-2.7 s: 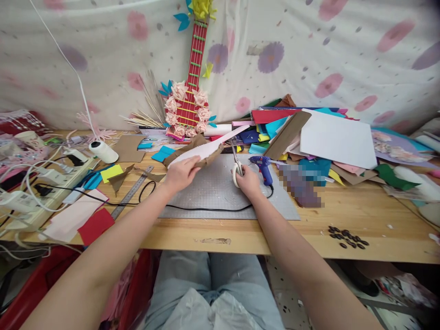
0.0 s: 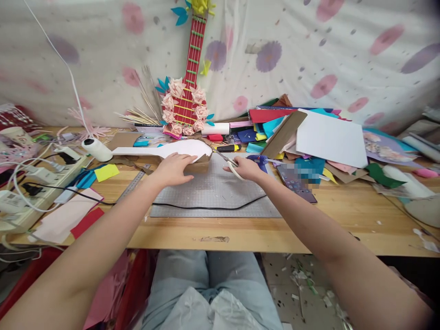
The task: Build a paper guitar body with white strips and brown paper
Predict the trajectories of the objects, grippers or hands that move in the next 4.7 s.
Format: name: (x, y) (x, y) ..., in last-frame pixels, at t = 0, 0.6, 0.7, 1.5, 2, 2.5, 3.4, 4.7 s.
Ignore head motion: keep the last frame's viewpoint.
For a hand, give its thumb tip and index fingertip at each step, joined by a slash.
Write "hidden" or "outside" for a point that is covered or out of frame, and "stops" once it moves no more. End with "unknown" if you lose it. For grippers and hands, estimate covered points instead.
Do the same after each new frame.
white-handled scissors: (230, 166) (232, 170) (231, 171) (215, 174) (214, 173) (213, 171) (208, 172) (211, 171)
left hand: (194, 177)/(198, 157) (192, 162)/(191, 165) (188, 163)/(187, 167) (190, 170)/(191, 171) (189, 169)/(190, 171) (191, 167)/(187, 168) (194, 166)/(191, 167) (190, 165)/(189, 168)
right hand: (223, 169)/(233, 168) (226, 175)/(233, 168) (226, 179)/(232, 170) (212, 184)/(217, 171) (212, 181)/(218, 171) (214, 179)/(217, 167) (208, 181)/(212, 167) (206, 179)/(214, 167)

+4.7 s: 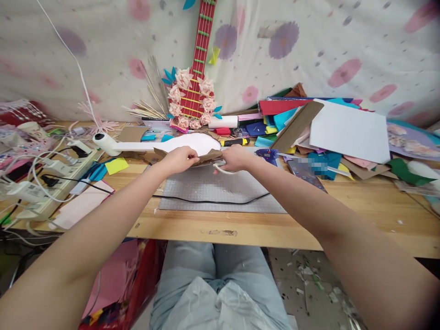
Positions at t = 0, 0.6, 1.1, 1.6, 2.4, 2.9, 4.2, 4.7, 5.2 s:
white-handled scissors: (219, 165) (220, 165) (221, 164) (218, 165) (217, 165) (216, 163) (212, 163) (210, 162) (207, 163)
left hand: (198, 158)/(196, 162) (200, 157)/(199, 161) (201, 158)/(200, 161) (209, 157)/(208, 160) (192, 162)/(191, 161) (195, 159)/(194, 160) (191, 156)/(188, 159) stops
right hand: (213, 173)/(221, 161) (215, 171)/(225, 161) (218, 172)/(223, 159) (215, 173)/(214, 157) (217, 173)/(223, 160) (215, 174)/(221, 160) (212, 173)/(216, 158) (210, 172)/(215, 158) (207, 173)/(213, 158)

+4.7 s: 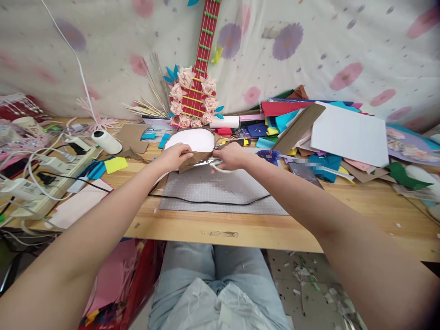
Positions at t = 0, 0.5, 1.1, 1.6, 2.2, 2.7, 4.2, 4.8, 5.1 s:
white and brown paper guitar body: (188, 145) (188, 145) (188, 144) (186, 150) (189, 149) (197, 149) stops
white-handled scissors: (212, 162) (209, 163) (207, 162) (236, 163) (241, 166) (243, 172) stops
blue hot glue gun: (269, 157) (269, 157) (269, 157) (269, 157) (269, 157) (273, 160) (214, 154) (218, 154) (225, 153)
long brown paper offcut: hidden hidden (202, 149) (126, 145) (123, 157) stops
left hand: (193, 155)/(189, 158) (194, 154)/(191, 157) (189, 149)/(187, 152) (99, 152)/(102, 154) (184, 166)/(169, 142) (203, 171)/(197, 156) (203, 172)/(191, 152) stops
right hand: (212, 172)/(216, 158) (208, 173)/(214, 158) (206, 171)/(213, 159) (236, 167)/(242, 163) (244, 167)/(245, 164) (269, 165)/(277, 167) (209, 160)/(216, 162) (213, 162)/(223, 164) (219, 162)/(228, 162)

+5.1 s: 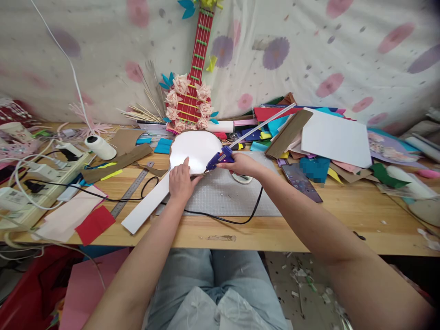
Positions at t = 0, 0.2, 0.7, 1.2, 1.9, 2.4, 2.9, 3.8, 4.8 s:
blue hot glue gun: (221, 158) (225, 157) (228, 155) (225, 155) (211, 158) (264, 160) (266, 164) stops
left hand: (200, 175)/(188, 157) (200, 176)/(188, 158) (201, 176)/(189, 158) (201, 175)/(188, 158) (200, 174)/(188, 158) (200, 172)/(186, 157) (197, 176)/(190, 160) (196, 176)/(193, 165) (195, 172)/(193, 167)
right hand: (215, 166)/(224, 166) (219, 165)/(229, 166) (222, 163)/(231, 163) (218, 165)/(228, 163) (207, 165)/(215, 168) (258, 160)/(260, 167) (255, 177)/(265, 175) (201, 179)/(199, 173) (200, 170)/(202, 170)

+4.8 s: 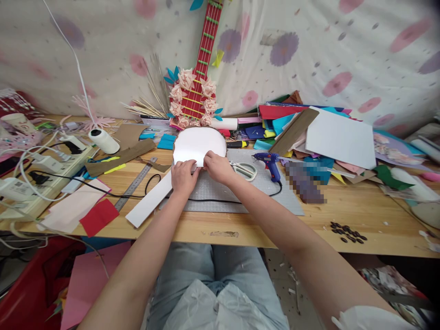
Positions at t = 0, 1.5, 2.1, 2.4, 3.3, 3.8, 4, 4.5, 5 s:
left hand: (199, 168)/(196, 163) (203, 165)/(199, 158) (210, 167)/(203, 154) (207, 165)/(201, 152) (201, 165)/(198, 152) (195, 157)/(195, 145) (187, 169)/(183, 143) (168, 159)/(174, 144) (196, 177)/(200, 162)
right hand: (204, 166)/(205, 166) (213, 168)/(212, 163) (214, 165)/(211, 164) (213, 165)/(210, 165) (209, 164)/(210, 162) (214, 163)/(210, 160) (218, 164)/(211, 156) (257, 172)/(260, 177) (262, 162)/(266, 163)

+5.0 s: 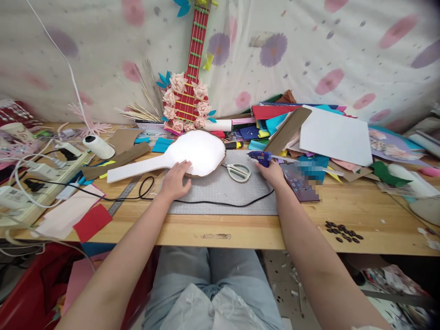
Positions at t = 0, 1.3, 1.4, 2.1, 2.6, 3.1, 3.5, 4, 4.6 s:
blue hot glue gun: (262, 159) (219, 160) (222, 160) (231, 155) (253, 149) (260, 159) stops
left hand: (189, 180)/(193, 165) (199, 181)/(198, 169) (199, 181)/(198, 169) (199, 181)/(197, 169) (199, 180)/(197, 169) (199, 179)/(196, 167) stops
right hand: (256, 163)/(260, 164) (215, 169)/(220, 165) (219, 168)/(224, 165) (227, 165)/(236, 162) (246, 155)/(249, 161) (256, 165)/(265, 162) (230, 174)/(236, 167) (205, 177)/(210, 158) (206, 176)/(207, 164)

